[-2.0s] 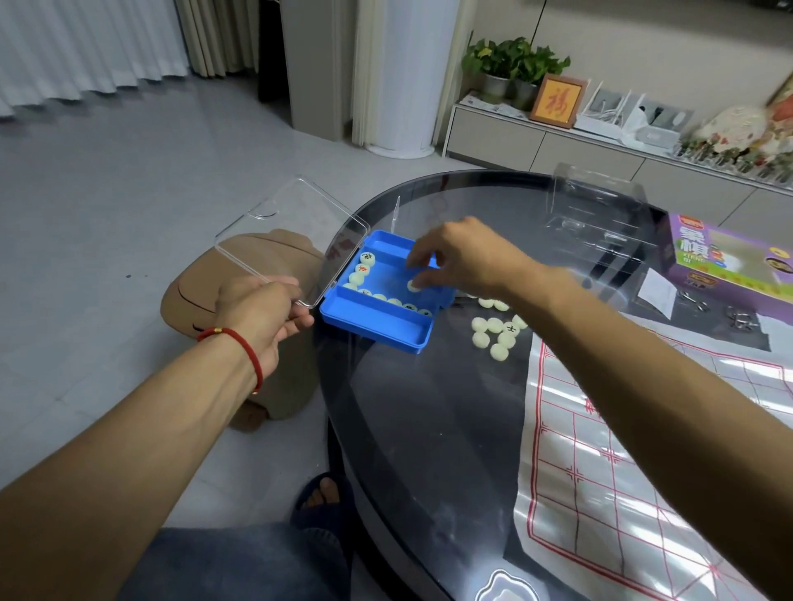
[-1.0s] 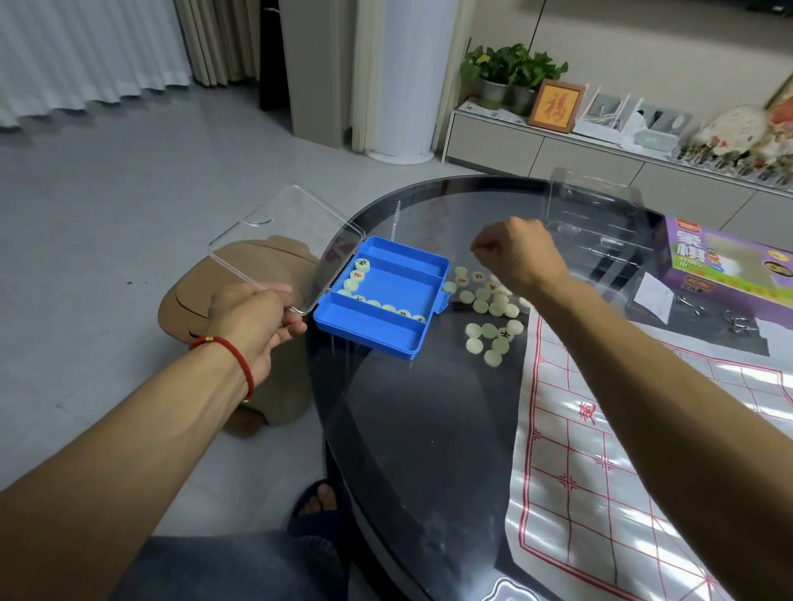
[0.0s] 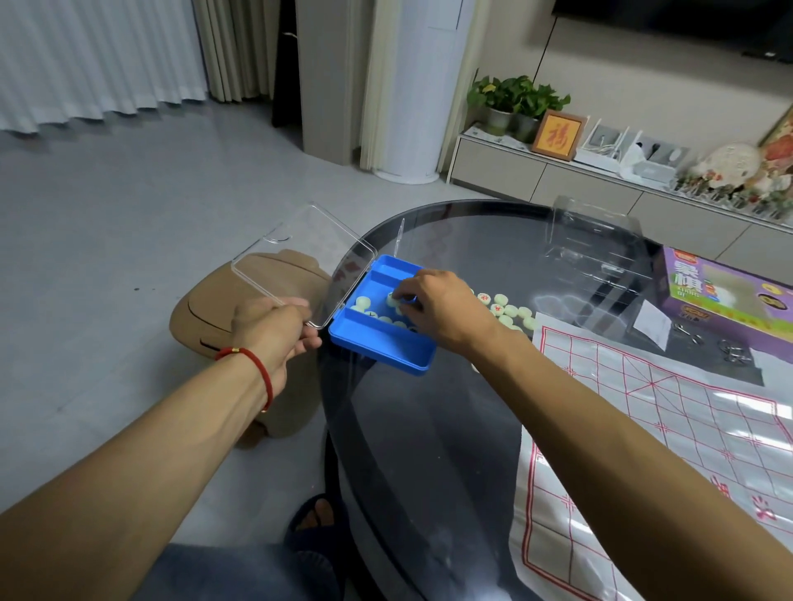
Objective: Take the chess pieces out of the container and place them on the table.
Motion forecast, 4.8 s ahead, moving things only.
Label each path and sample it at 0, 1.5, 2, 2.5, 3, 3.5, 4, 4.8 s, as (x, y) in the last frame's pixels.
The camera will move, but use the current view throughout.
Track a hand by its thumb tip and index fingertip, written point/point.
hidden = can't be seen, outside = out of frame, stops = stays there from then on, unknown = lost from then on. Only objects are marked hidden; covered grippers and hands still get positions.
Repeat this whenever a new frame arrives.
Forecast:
round chess piece with black character: (393, 299) (497, 282) (492, 286) stops
pale round chess piece: hidden (399, 323) (399, 323) (400, 322) (400, 322) (474, 308) (446, 331) (446, 331)
round chess piece with black character: (424, 337) (424, 337) (424, 337) (424, 337) (424, 337) (424, 337) (424, 337) (415, 315)
left hand: (301, 312)/(308, 306) (296, 310)/(302, 302) (300, 309)/(307, 301) (304, 314)/(307, 307) (303, 314)/(307, 309) (297, 313)/(298, 307) (287, 313)/(289, 306) (287, 315)/(291, 307)
right hand: (406, 301)/(398, 296) (502, 289)/(495, 274) (512, 245)/(512, 251) (408, 317)/(397, 315) (397, 323)/(403, 322) (480, 308)/(485, 312) (467, 315)/(462, 312) (424, 304)/(411, 303)

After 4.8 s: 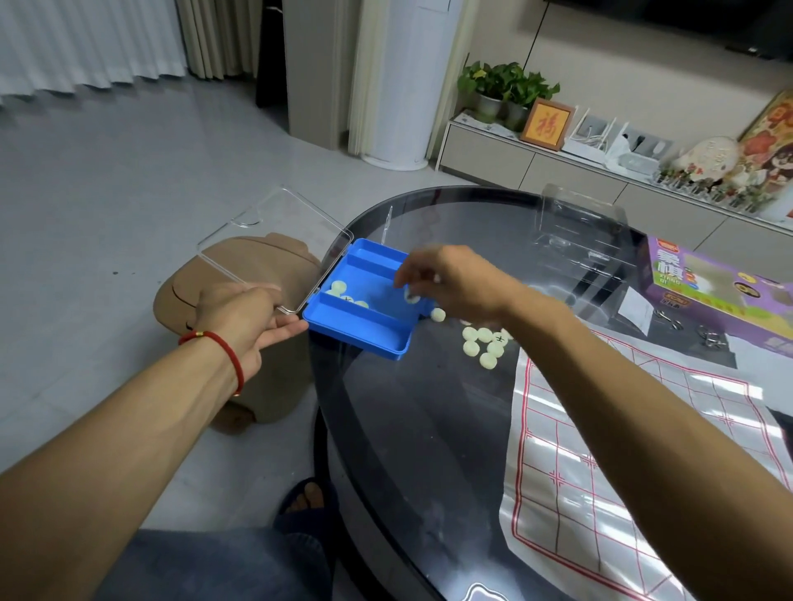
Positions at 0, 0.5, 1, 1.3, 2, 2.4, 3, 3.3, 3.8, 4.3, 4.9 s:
round chess piece with black character: (411, 295) (457, 354) stops
pale round chess piece: hidden (360, 304) (360, 304) (360, 304) (357, 305) (356, 306) (449, 320) (442, 326) stops
pale round chess piece: (338, 286) (338, 286) (338, 286) (338, 286) (338, 286) (338, 286) (338, 286) (338, 286) (338, 286) (338, 286) (377, 307)
right hand: (417, 287)/(404, 287) (448, 318)/(441, 321) (453, 366)/(448, 358) (368, 286)/(368, 292) (352, 302)/(363, 309) (356, 312)/(361, 305) (455, 319)/(448, 315) (449, 326)/(448, 329) (459, 328)/(449, 322) (421, 288)/(416, 289) (386, 297)/(367, 298)

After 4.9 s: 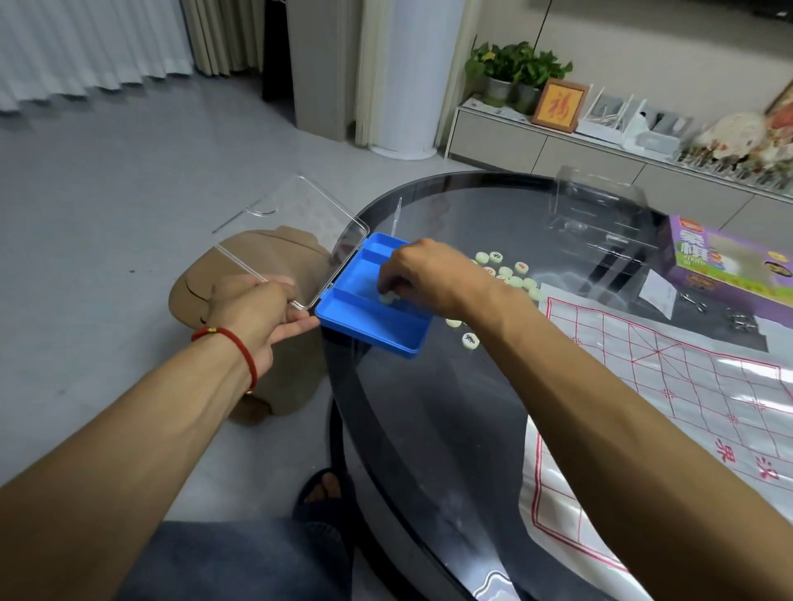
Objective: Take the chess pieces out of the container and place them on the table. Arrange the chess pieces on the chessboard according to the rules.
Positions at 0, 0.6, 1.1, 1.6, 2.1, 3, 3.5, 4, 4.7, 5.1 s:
blue plastic case with clear lid: (375, 295) (382, 292) (383, 291) (379, 277) (515, 233) (647, 285) (567, 186) (520, 173) (510, 191) (510, 191)
pale round chess piece: (388, 296) (465, 243) hidden hidden hidden hidden hidden hidden hidden hidden
left hand: (291, 292)/(295, 286) (288, 291)/(290, 285) (291, 287)/(293, 280) (278, 279)/(277, 259) (439, 234)/(465, 186) (652, 336)/(640, 278) (536, 191)/(515, 175) (491, 164)/(488, 150) (501, 217)/(508, 205) (479, 335)/(497, 322)
right hand: (397, 287)/(377, 288) (470, 251)/(463, 234) (537, 262)/(539, 265) (457, 265)/(461, 284) (605, 207)/(539, 211) (738, 265)/(684, 269) (736, 281)/(720, 261) (683, 316)/(673, 296) (621, 356)/(598, 331) (605, 394)/(589, 348)

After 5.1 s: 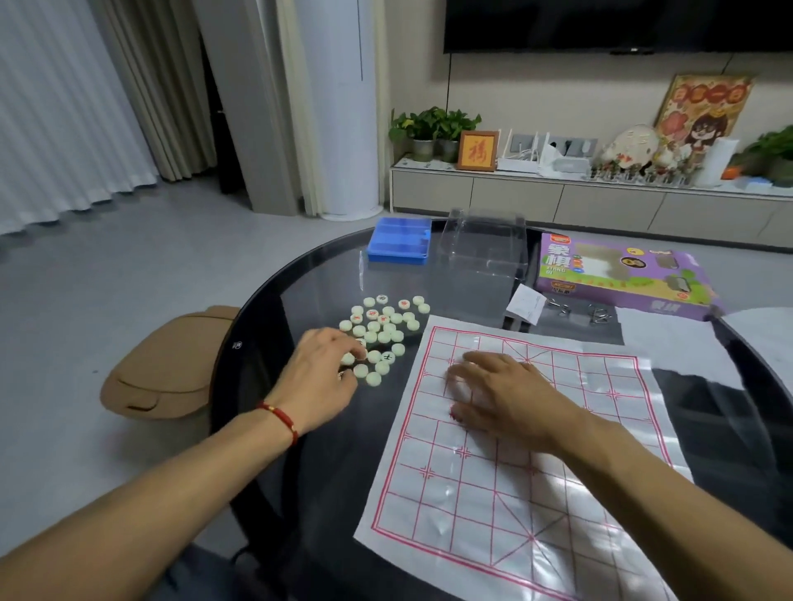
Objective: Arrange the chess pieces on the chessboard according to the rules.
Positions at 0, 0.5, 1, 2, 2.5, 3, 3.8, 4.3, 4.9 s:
round chess piece with black character: (343, 378) (343, 378) (338, 392) hidden hidden (316, 375) stops
round chess piece with red character: (373, 379) (371, 387) (369, 405) (355, 428) stops
round chess piece with black character: hidden hidden (358, 372) (359, 370) (368, 376) (369, 387) (332, 379) stops
round chess piece with black character: hidden hidden (345, 360) (345, 360) (345, 368) (303, 382) hidden hidden hidden
round chess piece with red character: hidden hidden hidden hidden hidden hidden (382, 368) (365, 373) (338, 427)
left hand: (346, 372)/(363, 357) (340, 384)/(345, 372) (337, 390)/(345, 378) (340, 358)/(335, 353) (343, 355)/(346, 359) (290, 365)/(297, 377) (297, 360)/(298, 365) (341, 366)/(347, 367) (337, 420)/(335, 422)
right hand: (452, 403)/(445, 365) (379, 407)/(371, 388) (371, 400)/(367, 400) (361, 378)/(364, 370) (373, 364)/(372, 373) (383, 372)/(383, 386) (393, 361)/(383, 360) (372, 362)/(372, 365) (388, 359)/(389, 355)

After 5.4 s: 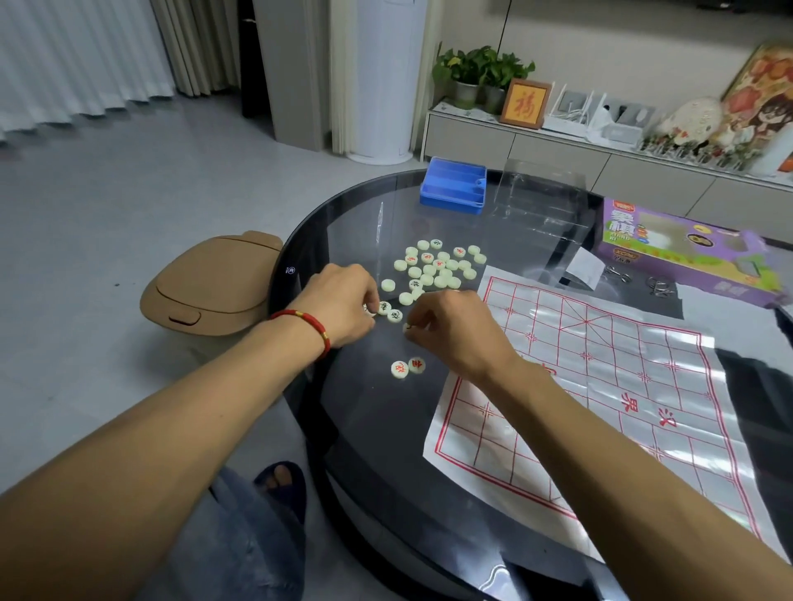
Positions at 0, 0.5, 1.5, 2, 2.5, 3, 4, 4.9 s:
round chess piece with black character: (408, 327) (385, 324) (376, 318) stops
round chess piece with black character: hidden (428, 308) (356, 325) hidden hidden hidden (358, 318) (358, 318)
round chess piece with red character: hidden hidden (419, 296) (416, 321) (380, 354) (380, 372) stops
round chess piece with black character: hidden hidden hidden hidden (456, 296) (436, 310) (347, 308) hidden
round chess piece with red character: hidden hidden hidden hidden hidden hidden (414, 312) (357, 364)
left hand: (369, 314)/(379, 311) (386, 320)/(392, 319) (354, 321)/(356, 322) (391, 307)/(387, 304) (382, 349)/(385, 347) (383, 333)/(387, 326) (343, 303)/(346, 305) (354, 355)/(361, 358)
right hand: (410, 327)/(412, 328) (430, 306)/(439, 312) (427, 302)/(425, 307) (427, 314)/(421, 318) (473, 290)/(470, 296) (439, 304)/(444, 312) (422, 307)/(424, 316) (419, 295)/(417, 293)

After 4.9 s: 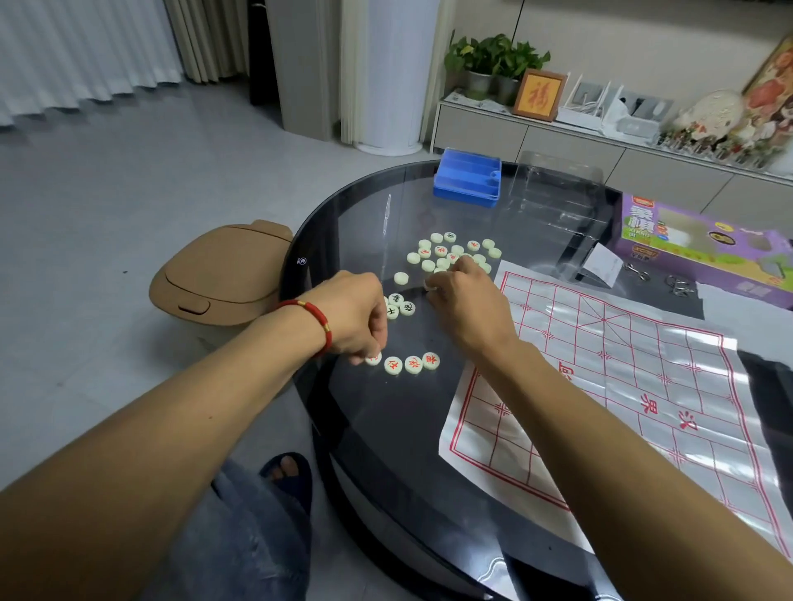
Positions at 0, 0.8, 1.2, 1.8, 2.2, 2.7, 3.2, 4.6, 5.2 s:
round chess piece with black character: (430, 285) (416, 307) (416, 307) (416, 307) (416, 307) (416, 307) (416, 307) (416, 307) hidden
round chess piece with red character: (400, 278) (394, 273) (391, 270) (367, 353) (373, 359) stops
round chess piece with red character: hidden hidden hidden (459, 274) (445, 310) (404, 336) (395, 352) stops
pale round chess piece: hidden hidden hidden hidden hidden hidden hidden (440, 275) (416, 299)
left hand: (367, 349)/(375, 352) (358, 287)/(376, 287) (390, 269)/(387, 270) (367, 344)/(372, 345) (371, 333)/(381, 339) (406, 331)/(408, 329) (392, 339)/(401, 344) (375, 280)/(387, 289) (411, 287)/(413, 286)
right hand: (433, 289)/(430, 287) (404, 278)/(397, 277) (396, 262)/(395, 272) (458, 280)/(458, 279) (447, 306)/(446, 305) (449, 299)/(445, 303) (468, 295)/(476, 295) (445, 277)/(451, 285) (423, 292)/(423, 291)

